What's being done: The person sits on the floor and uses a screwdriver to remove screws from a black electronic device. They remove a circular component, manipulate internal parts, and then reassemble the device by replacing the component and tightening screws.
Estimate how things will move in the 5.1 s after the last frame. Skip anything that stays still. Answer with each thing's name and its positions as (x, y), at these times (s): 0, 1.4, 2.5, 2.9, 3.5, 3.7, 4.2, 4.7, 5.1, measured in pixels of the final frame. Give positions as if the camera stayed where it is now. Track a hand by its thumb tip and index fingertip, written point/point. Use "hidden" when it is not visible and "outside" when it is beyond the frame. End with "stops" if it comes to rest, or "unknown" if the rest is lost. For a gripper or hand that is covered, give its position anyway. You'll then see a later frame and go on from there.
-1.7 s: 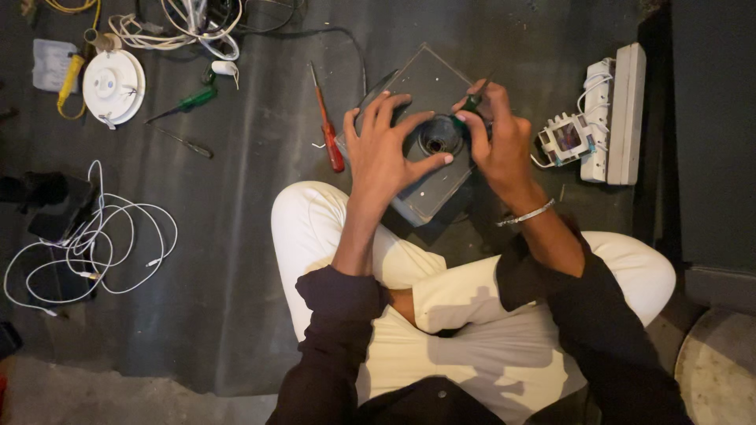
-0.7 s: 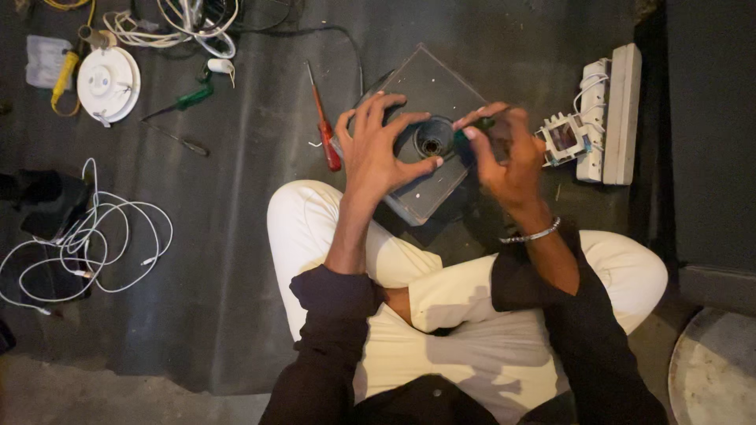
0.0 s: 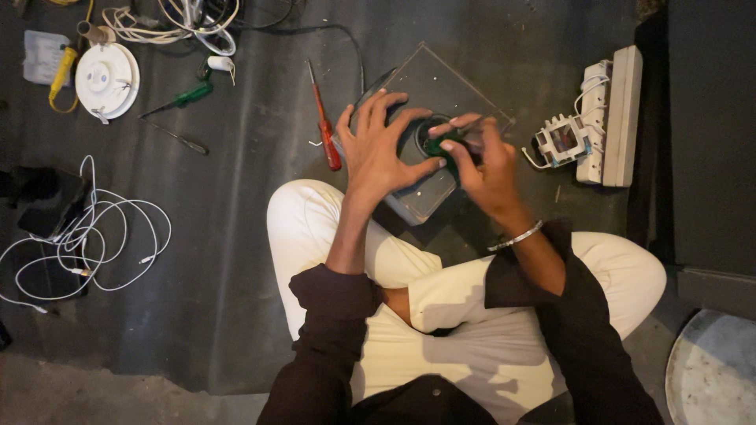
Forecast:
green-handled screwdriver: (446, 141) (437, 138) (438, 137) (442, 133) (442, 131) (471, 119) (473, 118) (472, 131) (449, 154)
left hand: (439, 166)/(425, 116) (432, 164)/(425, 117) (437, 162)/(425, 118) (438, 164)/(423, 119) (442, 168)/(414, 117) (443, 167)/(420, 123) (441, 168)/(419, 123) (429, 146)/(421, 120) (401, 138)/(422, 120)
right hand: (449, 140)/(457, 125) (438, 148)/(442, 130) (438, 144)/(441, 127) (442, 137)/(442, 123) (446, 131)/(445, 117) (468, 119)/(472, 107) (468, 123)/(474, 114) (465, 131)/(476, 119) (444, 150)/(449, 141)

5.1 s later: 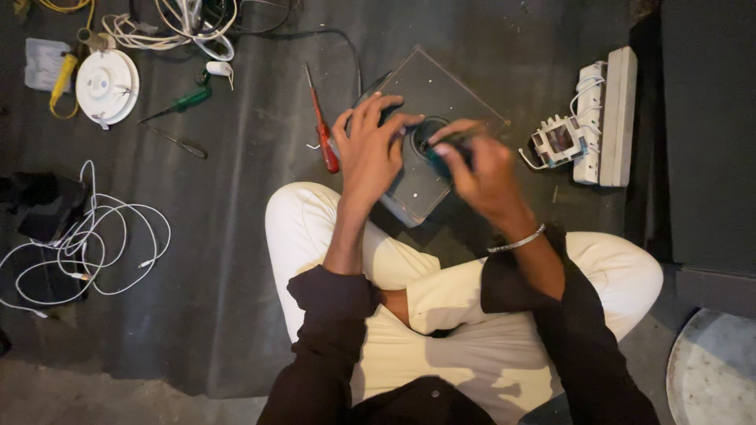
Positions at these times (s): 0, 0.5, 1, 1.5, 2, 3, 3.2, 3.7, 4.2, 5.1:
black speaker box: (419, 135) (419, 135) (419, 135) (419, 135) (417, 131) (455, 106) (464, 97) (456, 70) stops
green-handled screwdriver: (446, 153) (441, 150) (477, 123) (525, 116) (520, 135) (550, 107) (556, 97) (541, 104) (545, 113) (556, 112)
left hand: (398, 139)/(419, 120) (399, 138)/(418, 119) (397, 140)/(418, 119) (383, 125)/(395, 102) (319, 129)/(326, 121) (400, 116)/(374, 93) (382, 100)/(378, 85) (375, 108)/(388, 98) (374, 66)/(374, 42) (379, 56)/(374, 41)
right hand: (441, 149)/(446, 141) (437, 149)/(447, 135) (473, 124)/(478, 114) (523, 113)/(518, 108) (510, 115)/(509, 118) (553, 91)/(539, 90) (562, 91)/(558, 70) (528, 81)/(525, 90) (525, 94)/(527, 100) (531, 92)/(533, 95)

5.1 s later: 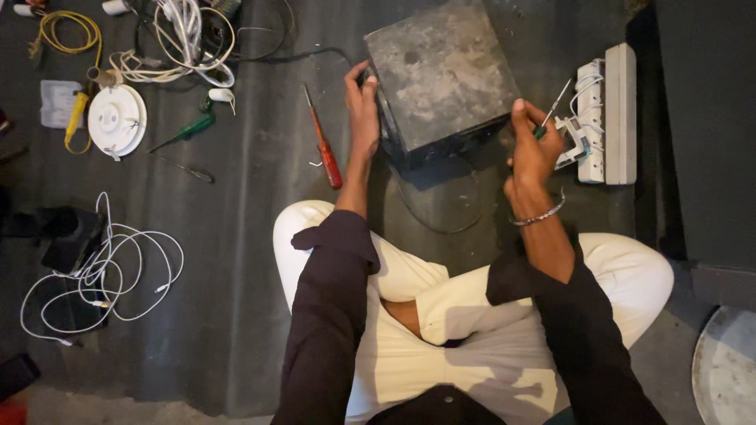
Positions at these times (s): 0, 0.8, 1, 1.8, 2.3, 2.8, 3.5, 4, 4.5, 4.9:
black speaker box: (442, 83) (432, 102) (432, 107) (436, 113) (440, 109) (439, 110) (436, 110) (459, 117) (429, 121) (424, 119)
green-handled screwdriver: (545, 123) (494, 124) (484, 141) (491, 136) (503, 128) (510, 138) (510, 131) (481, 129) hidden hidden
left hand: (369, 78)/(365, 64) (385, 139)/(352, 136) (406, 148)/(356, 109) (415, 163)/(366, 145) (422, 158)/(375, 144) (367, 147)/(379, 138) (366, 148)/(374, 143) (380, 152)/(412, 148) (368, 163)/(371, 170) (368, 151)/(340, 142)
right hand: (517, 105)/(521, 107) (447, 153)/(494, 106) (433, 175)/(499, 106) (446, 173)/(503, 107) (461, 165)/(511, 101) (506, 131)/(498, 133) (510, 129)/(495, 135) (443, 166)/(480, 123) (413, 174)/(432, 132) (411, 177)/(421, 154)

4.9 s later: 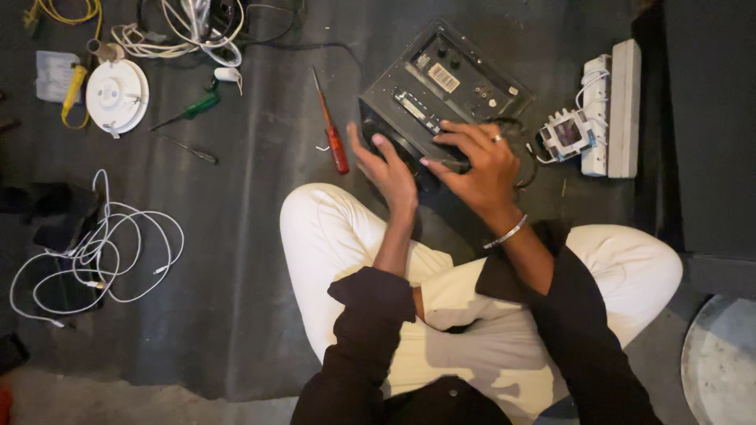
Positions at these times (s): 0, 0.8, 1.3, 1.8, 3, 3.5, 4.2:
black speaker box: (443, 104) (450, 109) (448, 123) stops
green-handled screwdriver: hidden hidden (523, 120) (489, 82) (473, 95) (460, 99) (464, 101)
left hand: (383, 137)/(354, 128) (402, 134)/(382, 119) (448, 122)/(443, 101) (442, 130)/(443, 116) stops
right hand: (429, 163)/(441, 140) (457, 189)/(446, 147) (517, 127)/(515, 102) (488, 80)/(506, 39) (469, 99)/(484, 59) (450, 113)/(467, 75) (458, 109)/(462, 82)

